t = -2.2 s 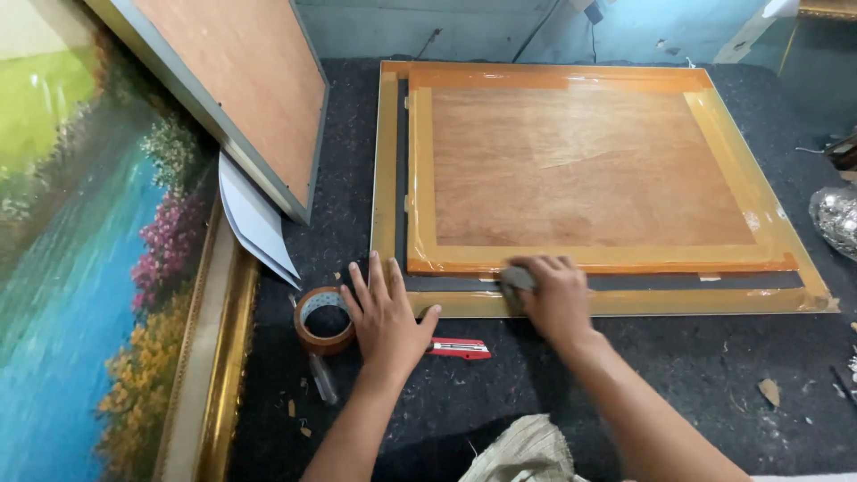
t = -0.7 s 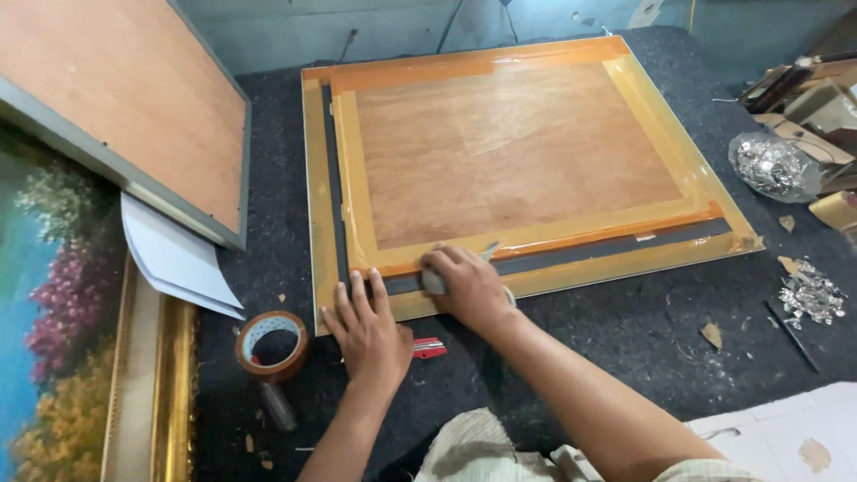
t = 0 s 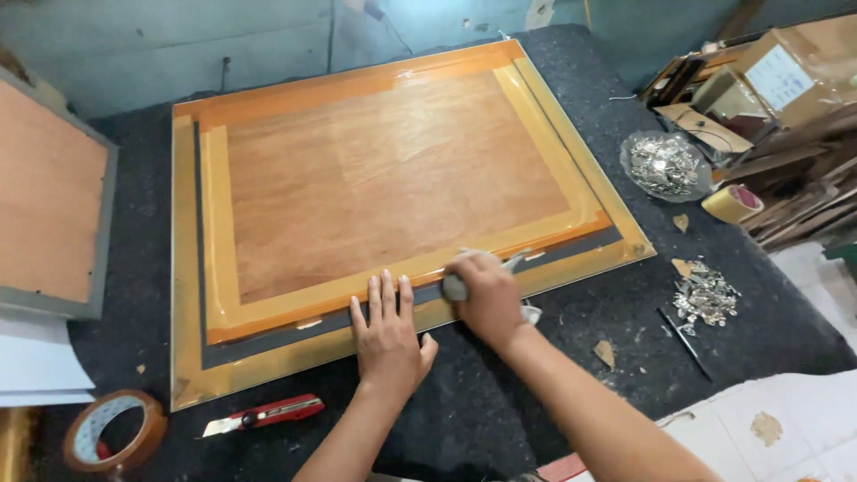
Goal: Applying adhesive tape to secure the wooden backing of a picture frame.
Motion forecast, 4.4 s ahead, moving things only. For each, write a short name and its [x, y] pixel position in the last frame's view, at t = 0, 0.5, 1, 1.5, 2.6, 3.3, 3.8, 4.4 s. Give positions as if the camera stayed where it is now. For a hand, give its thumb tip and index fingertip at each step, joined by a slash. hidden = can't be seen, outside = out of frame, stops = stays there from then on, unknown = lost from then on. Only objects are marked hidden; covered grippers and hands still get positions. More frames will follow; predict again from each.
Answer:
roll of brown packing tape: [114, 434] [114, 434] [114, 434] [114, 434] [146, 408] [337, 368] [367, 346] [346, 351]
grey cloth rag: [461, 285] [606, 236] [588, 236] [455, 287] [309, 393] [420, 395] stops
left hand: [428, 339]/[404, 278] [485, 324]/[459, 261] [489, 320]/[461, 260] [390, 365]/[348, 329] [148, 445]/[145, 420] [341, 400]/[336, 373] [386, 379]/[376, 353] [348, 380]/[340, 342]
right hand: [458, 292]/[446, 271] [612, 240]/[604, 219] [597, 239]/[583, 219] [464, 301]/[435, 286] [295, 408]/[270, 388] [353, 389]/[345, 331] [391, 353]/[384, 320] [443, 274]/[469, 262]

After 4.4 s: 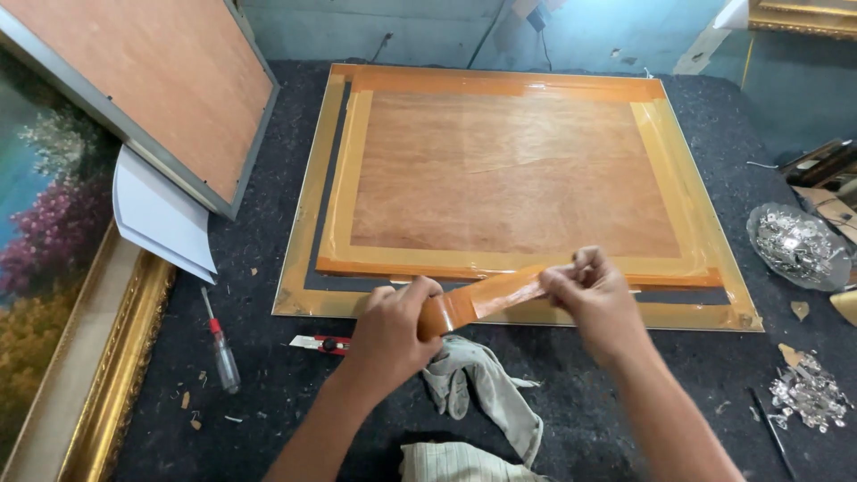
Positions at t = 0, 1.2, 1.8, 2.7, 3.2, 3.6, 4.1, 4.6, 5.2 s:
roll of brown packing tape: [431, 316] [498, 257] [501, 254] [500, 255] [501, 254] [502, 249] [502, 247] [506, 245] [450, 226]
left hand: [433, 340]/[438, 303] [537, 273]/[534, 237] [542, 270]/[538, 236] [540, 270]/[535, 233] [541, 267]/[534, 233] [542, 268]/[536, 236] [542, 266]/[536, 237] [541, 266]/[534, 237] [476, 243]/[475, 195]
right hand: [546, 274]/[575, 271] [734, 269]/[754, 266] [729, 267]/[751, 263] [725, 276]/[705, 279] [712, 266]/[719, 253] [641, 285]/[664, 262] [683, 293]/[702, 265] [588, 300]/[600, 266] [633, 298]/[656, 260]

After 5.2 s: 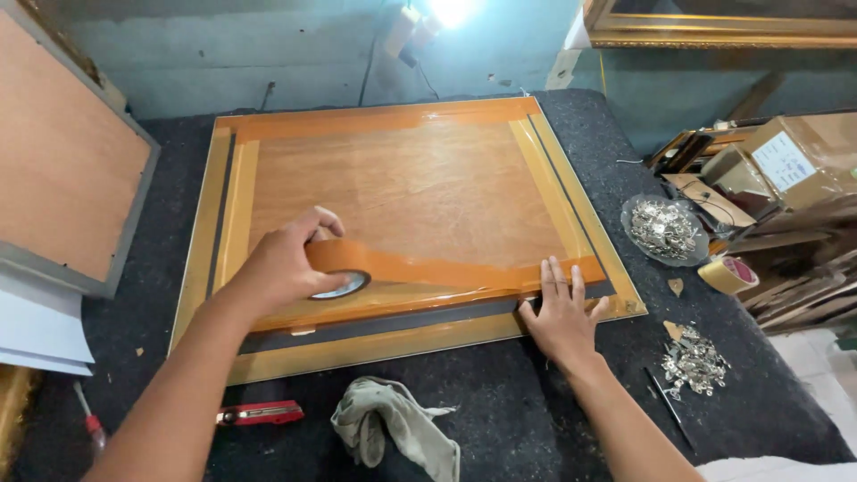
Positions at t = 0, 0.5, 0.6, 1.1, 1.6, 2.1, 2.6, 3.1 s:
roll of brown packing tape: [335, 268] [125, 329] [128, 326] [128, 322] [142, 318] [26, 275] [10, 259] [104, 332]
left hand: [346, 285]/[340, 237] [134, 343]/[131, 305] [149, 350]/[137, 296] [150, 331]/[155, 304] [164, 332]/[156, 303] [37, 287]/[49, 244] outside [127, 339]/[120, 305]
right hand: [527, 304]/[543, 265] [438, 329]/[453, 280] [420, 336]/[427, 286] [314, 357]/[320, 301] [311, 348]/[340, 305] [432, 291]/[459, 278] [452, 300]/[484, 280] [338, 326]/[352, 290]

